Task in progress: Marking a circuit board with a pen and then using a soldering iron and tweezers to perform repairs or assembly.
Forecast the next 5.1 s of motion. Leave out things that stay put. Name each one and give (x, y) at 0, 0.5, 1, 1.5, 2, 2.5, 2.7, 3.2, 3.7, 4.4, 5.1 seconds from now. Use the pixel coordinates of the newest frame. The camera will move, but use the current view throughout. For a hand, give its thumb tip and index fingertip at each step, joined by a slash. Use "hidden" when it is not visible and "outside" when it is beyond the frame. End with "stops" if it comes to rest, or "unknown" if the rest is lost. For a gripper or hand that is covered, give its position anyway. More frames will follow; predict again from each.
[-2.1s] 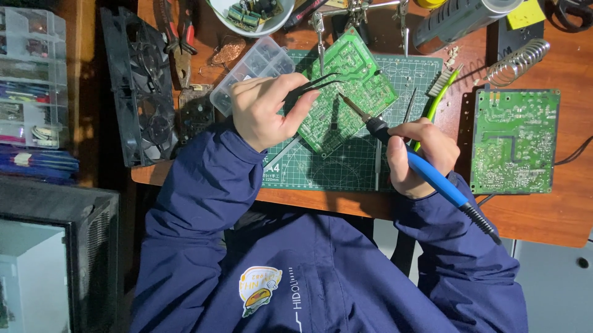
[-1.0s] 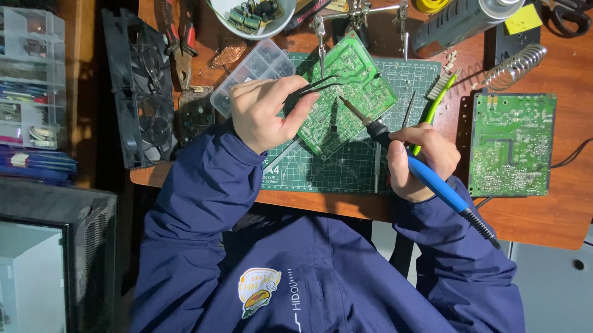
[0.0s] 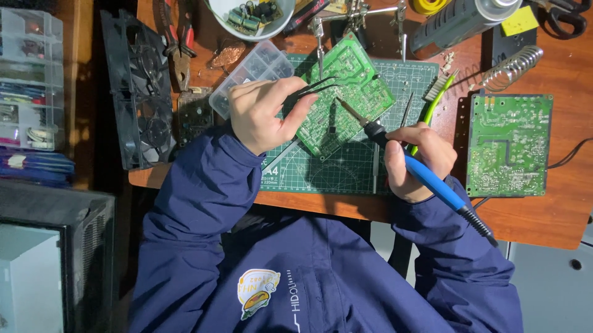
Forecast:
right hand: (390, 141)/(384, 138) (392, 147)/(386, 146) (391, 152)/(388, 152) (393, 148)/(391, 147) (392, 140)/(386, 138) (393, 140)/(388, 137) (393, 139)/(387, 138) (392, 139)/(387, 137) (389, 140)/(384, 137) (393, 148)/(388, 147) (394, 149)/(390, 149)

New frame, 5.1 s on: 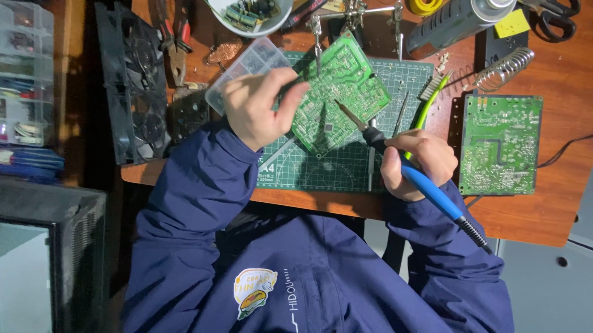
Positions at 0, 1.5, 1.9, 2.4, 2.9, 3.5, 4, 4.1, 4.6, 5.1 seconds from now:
blue soldering iron: (412, 174) (442, 203) (441, 204) (448, 198) (445, 187) (427, 171) (422, 177) (421, 176) (422, 174) (425, 173)
black curved tweezers: (290, 86) (333, 160) (334, 158) (326, 153) (307, 115) (311, 108) (306, 105) stops
left hand: (300, 82)/(293, 78) (344, 163)/(330, 164) (344, 157)/(328, 168) (331, 151)/(322, 160) (314, 114)/(305, 123) (316, 110)/(308, 116) (307, 108)/(309, 108) stops
right hand: (390, 144)/(386, 144) (448, 204)/(434, 185) (445, 204)/(432, 184) (459, 197)/(447, 178) (454, 183)/(450, 172) (419, 148)/(411, 143) (408, 157)/(398, 154) (408, 154)/(397, 153) (407, 151)/(396, 151) (416, 149)/(406, 146)

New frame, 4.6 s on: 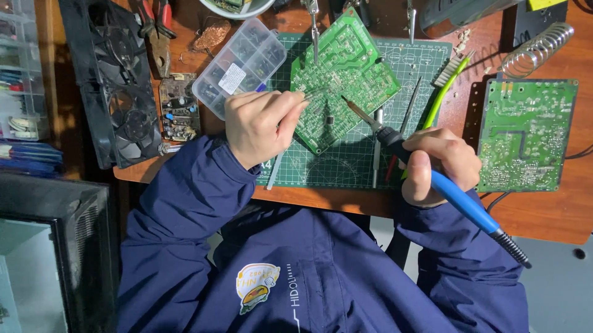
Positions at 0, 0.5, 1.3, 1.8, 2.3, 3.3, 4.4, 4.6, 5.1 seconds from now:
blue soldering iron: (434, 177) (438, 178) (447, 179) (445, 174) (443, 171) (432, 168) stops
black curved tweezers: (300, 97) (302, 98) (303, 97) (313, 103) stops
left hand: (303, 101)/(306, 100) (308, 100)/(304, 99) (309, 99)/(303, 99) (321, 104)/(313, 106) (319, 102)/(312, 105) stops
right hand: (417, 151)/(405, 150) (428, 151)/(417, 145) (440, 154)/(430, 145) (436, 144)/(425, 138) (429, 138)/(418, 136) (416, 136)/(405, 136) (414, 136)/(405, 135) (418, 139)/(407, 136) (415, 135)/(405, 135)

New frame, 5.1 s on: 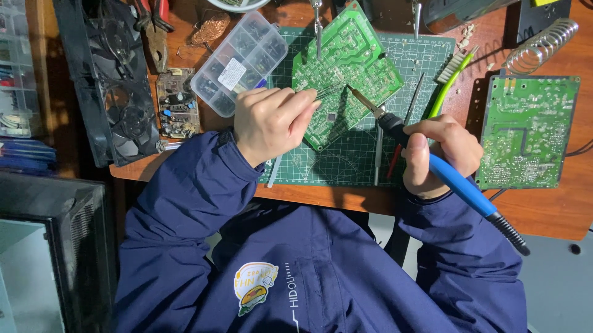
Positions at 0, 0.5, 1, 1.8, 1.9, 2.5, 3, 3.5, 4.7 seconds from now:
black curved tweezers: (313, 96) (314, 96) (313, 95) (306, 97) stops
left hand: (318, 98)/(313, 98) (319, 98)/(315, 98) (318, 98)/(313, 98) (313, 102)/(310, 96) (313, 102)/(310, 95) (310, 99)/(305, 91) (310, 96)/(305, 89) (309, 97)/(305, 90) (312, 100)/(302, 96)
right hand: (419, 132)/(409, 132) (420, 133)/(409, 132) (420, 132)/(407, 131) (412, 137)/(405, 132) stops

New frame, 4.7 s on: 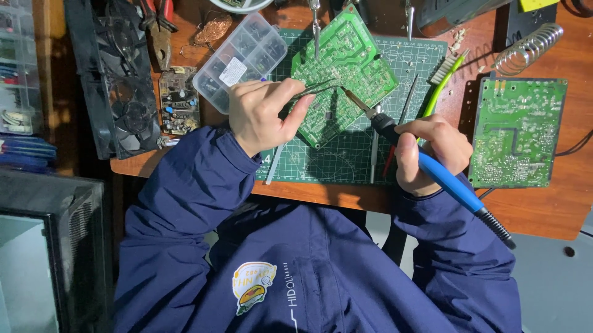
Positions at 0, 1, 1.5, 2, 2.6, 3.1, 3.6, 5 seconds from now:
blue soldering iron: (426, 164) (425, 165) (424, 163) (425, 163) (424, 175) (421, 175) (419, 167) (420, 168)
black curved tweezers: (302, 92) (302, 67) (301, 87) (303, 81) (309, 82) stops
left hand: (310, 97)/(300, 94) (317, 77)/(299, 83) (316, 95)/(289, 100) (314, 86)/(292, 89) (326, 84)/(300, 89) stops
right hand: (405, 133)/(397, 131) (406, 135)/(399, 133) (403, 136)/(395, 132) (402, 135)/(396, 134) (404, 147)/(402, 147) (402, 142)/(401, 144) (400, 137)/(397, 135) (402, 137)/(399, 134)

